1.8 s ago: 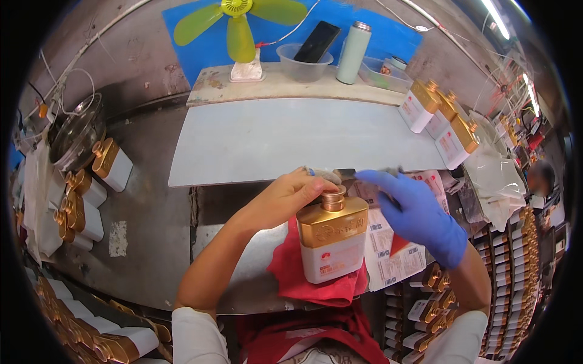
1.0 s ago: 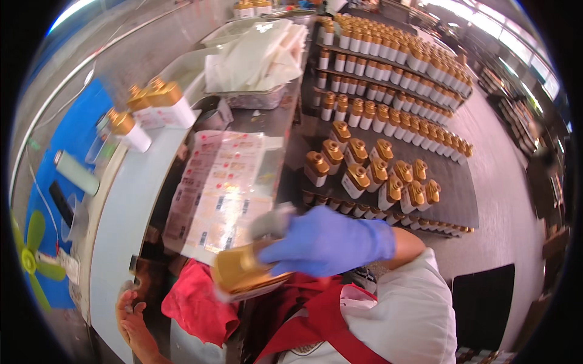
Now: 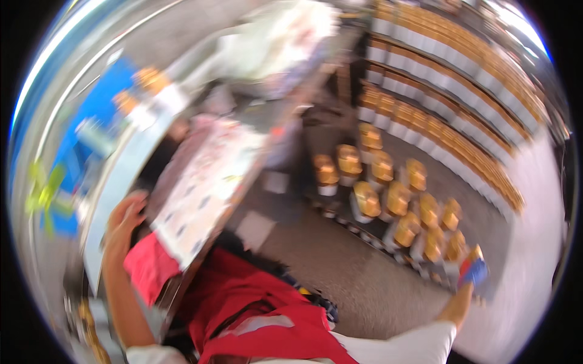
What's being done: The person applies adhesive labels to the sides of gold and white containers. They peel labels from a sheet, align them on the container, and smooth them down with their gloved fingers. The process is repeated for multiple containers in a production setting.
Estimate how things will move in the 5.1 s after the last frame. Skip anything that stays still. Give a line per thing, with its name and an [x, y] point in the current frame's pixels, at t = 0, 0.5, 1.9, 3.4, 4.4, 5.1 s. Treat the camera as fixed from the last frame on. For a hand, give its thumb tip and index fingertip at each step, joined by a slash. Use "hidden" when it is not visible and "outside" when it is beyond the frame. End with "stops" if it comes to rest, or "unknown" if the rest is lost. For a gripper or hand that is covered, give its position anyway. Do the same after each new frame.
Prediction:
gold and white bottle: [92, 310] [92, 310] [113, 323] [108, 257] [114, 255] [119, 256]
red plastic scraper: [465, 268] hidden [249, 192] [127, 284] hidden hidden
clear label with barcode: hidden hidden [231, 207] [160, 288] [159, 265] [161, 259]
left hand: [136, 201]/[143, 195] [111, 258]/[116, 252] [111, 325]/[109, 329] [113, 286]/[124, 276] [117, 269]/[118, 258] [119, 263]/[117, 256]
right hand: [477, 261]/[475, 264] [331, 193]/[330, 196] [225, 174]/[231, 172] [123, 276]/[124, 271] [138, 245]/[141, 231] [140, 243]/[143, 230]

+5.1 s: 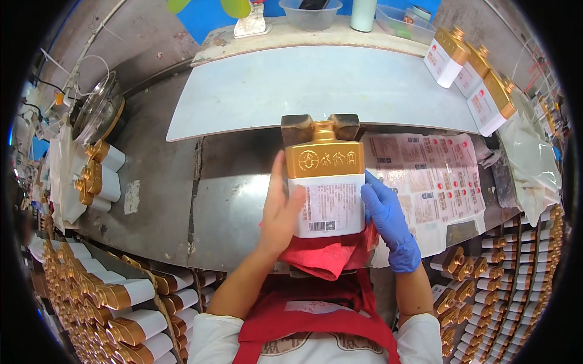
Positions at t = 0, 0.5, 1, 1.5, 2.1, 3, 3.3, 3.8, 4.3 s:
left hand: [305, 186]/[285, 153] [313, 184]/[284, 150] [327, 193]/[281, 145] [320, 217]/[288, 164] [314, 218]/[286, 167] [323, 204]/[288, 154] [322, 197]/[286, 151] [324, 192]/[287, 144] [317, 193]/[285, 146]
right hand: [354, 193]/[356, 169] [340, 194]/[349, 170] [338, 198]/[351, 173] [342, 214]/[351, 181] [341, 219]/[353, 183] [341, 201]/[354, 175] [342, 196]/[353, 173] [342, 185]/[349, 170] [349, 191]/[351, 177]

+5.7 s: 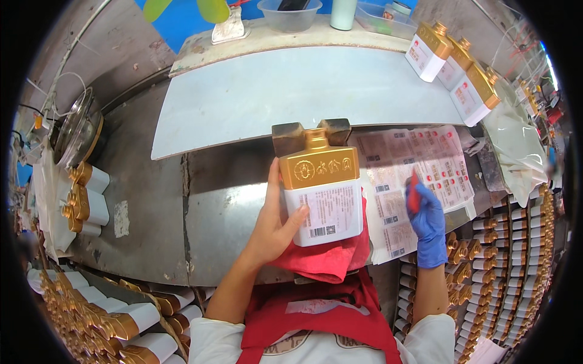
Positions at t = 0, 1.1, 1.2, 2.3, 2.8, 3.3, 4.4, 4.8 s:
gold and white bottle: [322, 193] [326, 192] [327, 194] [322, 192] [323, 188] [314, 185] [303, 188] [306, 187]
red plastic scraper: [414, 194] [330, 243] [331, 254] [353, 229] [387, 179] hidden [468, 216] [466, 218]
left hand: [304, 209]/[278, 161] [318, 240]/[280, 189] [318, 240]/[281, 190] [317, 239]/[263, 194] [333, 237]/[319, 201] [315, 235]/[292, 190] [298, 232]/[277, 197] [298, 233]/[278, 195]
right hand: [418, 190]/[412, 174] [346, 249]/[336, 249] [346, 258]/[336, 260] [362, 236]/[357, 222] [366, 138]/[357, 123] [342, 217]/[352, 182] [464, 195]/[466, 197] [468, 199]/[468, 200]

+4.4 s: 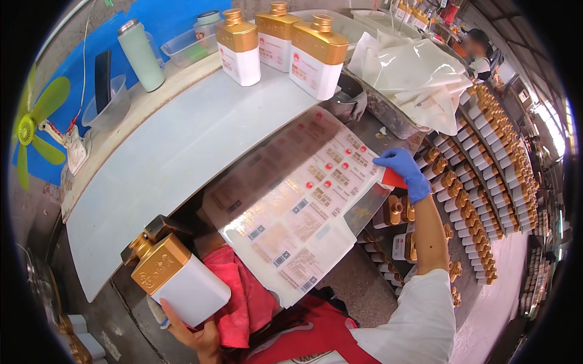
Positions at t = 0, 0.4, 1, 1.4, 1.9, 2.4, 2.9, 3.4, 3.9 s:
gold and white bottle: [180, 279] [182, 277] [172, 285] [173, 284] [173, 284] [179, 279] [182, 276] [190, 270] [184, 270]
red plastic scraper: [394, 179] [393, 181] [332, 295] [247, 309] [237, 303] hidden hidden hidden [265, 289]
clear label with red logo: [366, 159] [371, 158] [292, 251] [200, 298] [201, 292] [205, 289] [204, 290] [206, 288] [192, 288]
left hand: [207, 309]/[165, 299] [208, 310]/[166, 296] [206, 327]/[174, 307] [193, 313]/[182, 304] [184, 298]/[178, 302] [176, 295]/[146, 274] [175, 293]/[144, 272] [153, 309]/[142, 285] [155, 307]/[150, 285]
right hand: [376, 162]/[381, 160] [383, 162]/[385, 162] [297, 266]/[298, 263] [207, 293]/[210, 287] [205, 281]/[209, 275] [215, 288]/[211, 237] [205, 287]/[202, 241] [228, 265]/[222, 248] [235, 251]/[228, 252]

